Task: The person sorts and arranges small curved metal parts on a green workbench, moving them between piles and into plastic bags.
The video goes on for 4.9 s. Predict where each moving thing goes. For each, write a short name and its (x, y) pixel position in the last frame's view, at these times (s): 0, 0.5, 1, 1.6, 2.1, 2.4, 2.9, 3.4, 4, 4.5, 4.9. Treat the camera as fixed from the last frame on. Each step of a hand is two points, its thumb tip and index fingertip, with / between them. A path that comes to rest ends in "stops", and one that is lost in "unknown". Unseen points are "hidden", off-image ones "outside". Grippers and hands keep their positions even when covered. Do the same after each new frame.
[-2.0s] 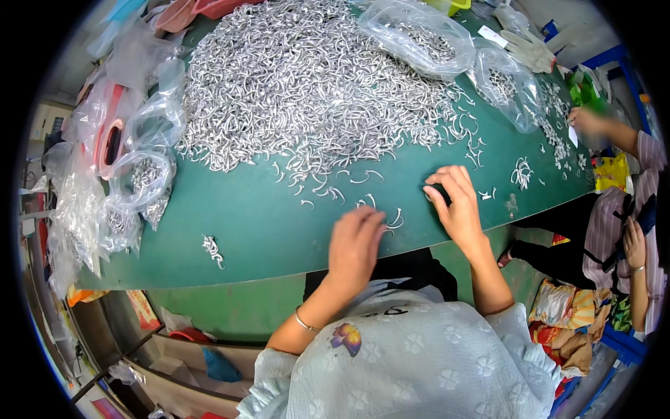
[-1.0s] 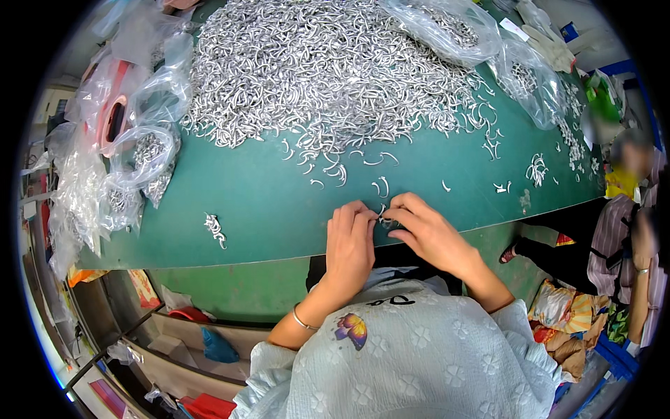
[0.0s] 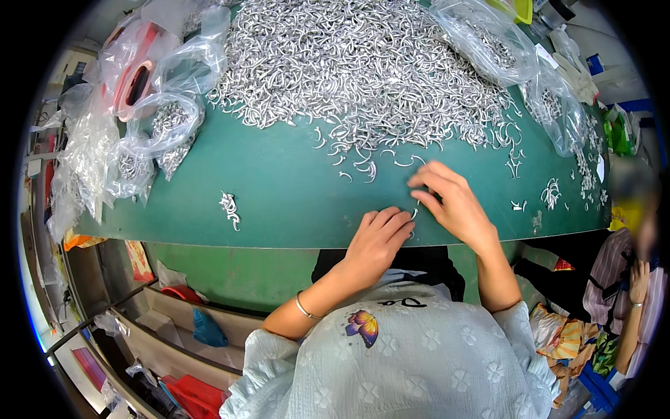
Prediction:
small bunch of curved metal parts: (410, 222) (411, 223) (413, 224) (413, 220) (405, 224) (406, 222) (410, 222) (411, 222) (390, 228) (374, 254) (336, 266)
left hand: (401, 241)/(413, 226) (399, 244)/(415, 226) (405, 236)/(414, 215) (404, 234)/(412, 206) (404, 236)/(404, 198) (404, 234)/(405, 196) (405, 234)/(417, 215) (402, 231)/(409, 206) (381, 237)/(406, 245) (368, 229)/(393, 232) (342, 235)/(343, 258)
right hand: (413, 197)/(410, 182) (404, 186)/(407, 176) (418, 189)/(421, 178) (425, 177)/(430, 168) (419, 193)/(423, 188) (417, 210)/(420, 197) (423, 175)/(428, 171) (419, 209)/(418, 199) (400, 244)/(396, 211) (386, 270)/(375, 258) (334, 187)/(325, 147)

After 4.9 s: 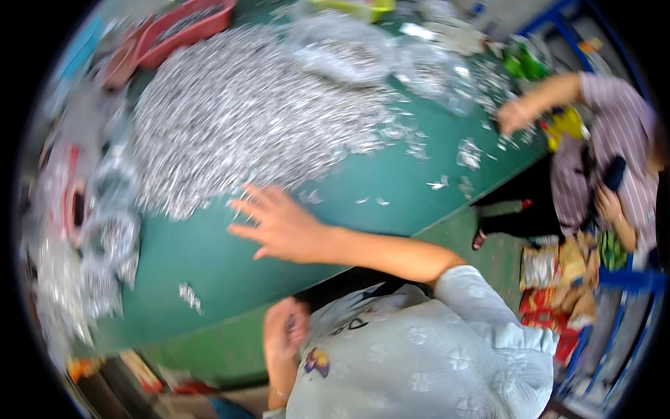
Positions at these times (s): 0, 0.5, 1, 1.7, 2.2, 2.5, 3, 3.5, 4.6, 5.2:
small bunch of curved metal parts: (290, 323) (210, 279) (202, 274) (201, 277) (204, 274) (205, 276) (207, 283) stops
handful of curved metal parts: hidden hidden hidden hidden hidden hidden (280, 218) (280, 217) (277, 184) (293, 171)
left hand: (287, 293)/(298, 313) (208, 265)/(207, 264) (200, 271)/(194, 258) (206, 272)/(194, 254) (206, 281)/(201, 259) (209, 273)/(205, 256) (277, 238)/(262, 195) (279, 229)/(281, 203) (266, 189)/(263, 170) (292, 187)/(285, 144)
right hand: (264, 256)/(241, 225) (285, 261)/(270, 245) (283, 257)/(268, 229) (284, 245)/(283, 227) (287, 242)/(283, 224) (283, 242)/(283, 225) (284, 239)/(282, 201) (298, 220)/(286, 207) (291, 187)/(284, 169) (298, 194)/(292, 153)

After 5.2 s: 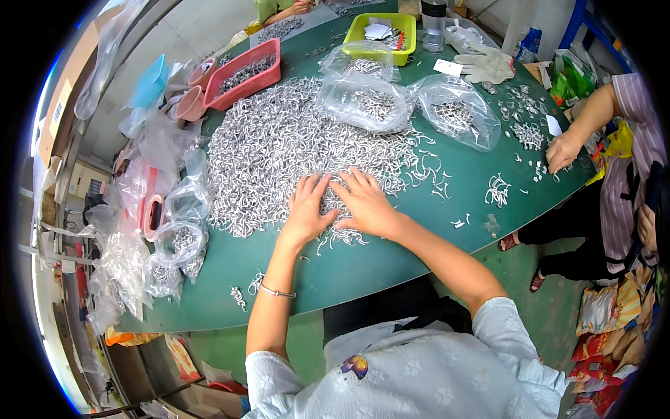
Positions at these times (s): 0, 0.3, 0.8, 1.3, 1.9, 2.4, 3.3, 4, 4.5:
handful of curved metal parts: (334, 201) (335, 210) (344, 214) (342, 206) hidden hidden hidden hidden hidden
left hand: (334, 214)/(327, 178) (335, 222)/(332, 191) (336, 222)/(331, 201) (332, 211)/(326, 194) (295, 185)/(289, 168) (287, 186)/(284, 169) (332, 238)/(331, 203) (319, 219)/(323, 205) (315, 205)/(318, 190)
right hand: (338, 221)/(332, 186) (345, 236)/(339, 208) (356, 235)/(348, 200) (355, 218)/(353, 197) (361, 168)/(357, 161) (355, 211)/(351, 198) (379, 187)/(382, 149) (349, 202)/(345, 193) (380, 187)/(375, 178)

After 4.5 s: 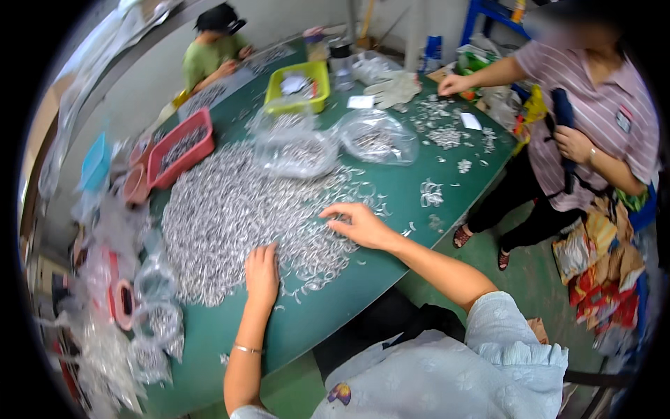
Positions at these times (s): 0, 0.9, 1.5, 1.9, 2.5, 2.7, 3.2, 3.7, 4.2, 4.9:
left hand: (274, 258)/(273, 243) (253, 257)/(255, 248) (260, 241)/(255, 232) (264, 211)/(248, 189) (268, 246)/(266, 224) (309, 283)/(303, 258) (318, 296)/(312, 279) (308, 290)/(306, 276) (290, 301)/(279, 281) (283, 301)/(269, 277)
right hand: (329, 224)/(322, 217) (438, 190)/(436, 188) (308, 243)/(298, 211) (296, 238)/(288, 217) (336, 272)/(319, 262) (342, 282)/(326, 267) (347, 239)/(338, 221) (357, 231)/(355, 224) (349, 255)/(345, 252) (281, 281)/(259, 267)

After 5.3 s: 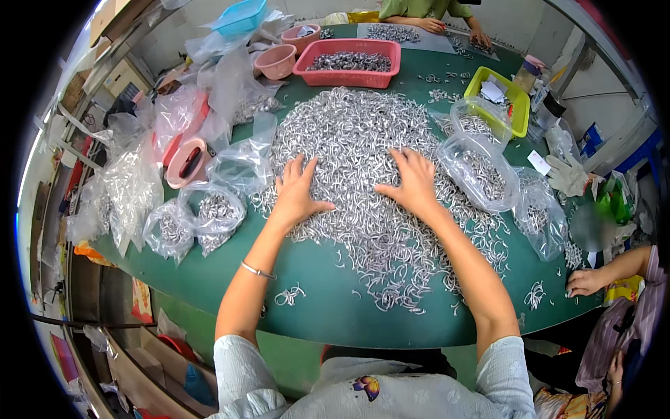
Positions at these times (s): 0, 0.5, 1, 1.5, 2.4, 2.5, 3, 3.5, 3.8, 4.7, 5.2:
left hand: (329, 211)/(315, 161) (328, 210)/(319, 170) (323, 208)/(315, 169) (315, 205)/(309, 168) (381, 293)/(394, 260) (385, 300)/(399, 274) (392, 309)/(404, 295) (377, 314)/(380, 307) (376, 315)/(381, 300) (396, 344)/(405, 338) (407, 337)/(411, 323)
right hand: (380, 191)/(391, 154) (388, 213)/(389, 202) (446, 224)/(444, 218) (484, 237)/(487, 225) (488, 269)/(492, 266) (484, 276)/(489, 269) (435, 303)/(439, 289) (429, 305)/(430, 295) (419, 304)/(422, 298) (440, 298)/(443, 292) (430, 326)/(432, 322)

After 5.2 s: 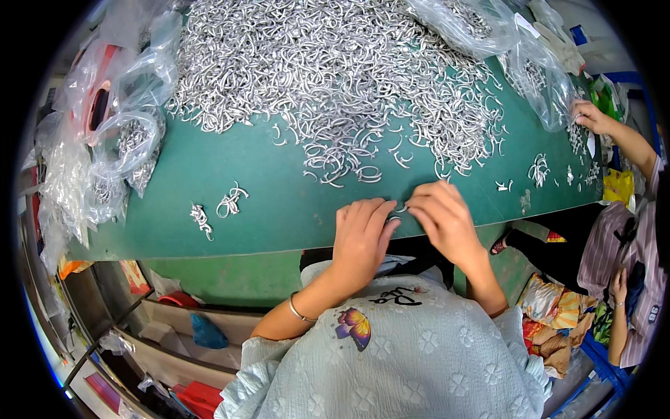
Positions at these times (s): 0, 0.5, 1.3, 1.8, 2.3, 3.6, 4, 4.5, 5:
small bunch of curved metal parts: (397, 211) hidden hidden hidden hidden hidden (323, 209) stops
left hand: (390, 223)/(392, 204) (381, 224)/(387, 213) (380, 229)/(388, 211) (364, 235)/(373, 217) (351, 234)/(355, 221) (344, 228)/(346, 215) (337, 223)/(332, 209) (338, 226)/(316, 194) (342, 265)/(335, 240)
right hand: (417, 206)/(420, 200) (429, 182)/(433, 169) (362, 182)/(356, 167) (349, 186)/(348, 172) (333, 175)/(336, 168) (330, 156)/(326, 142) (328, 187)/(327, 179) (334, 167)/(333, 158) (350, 205)/(332, 188)

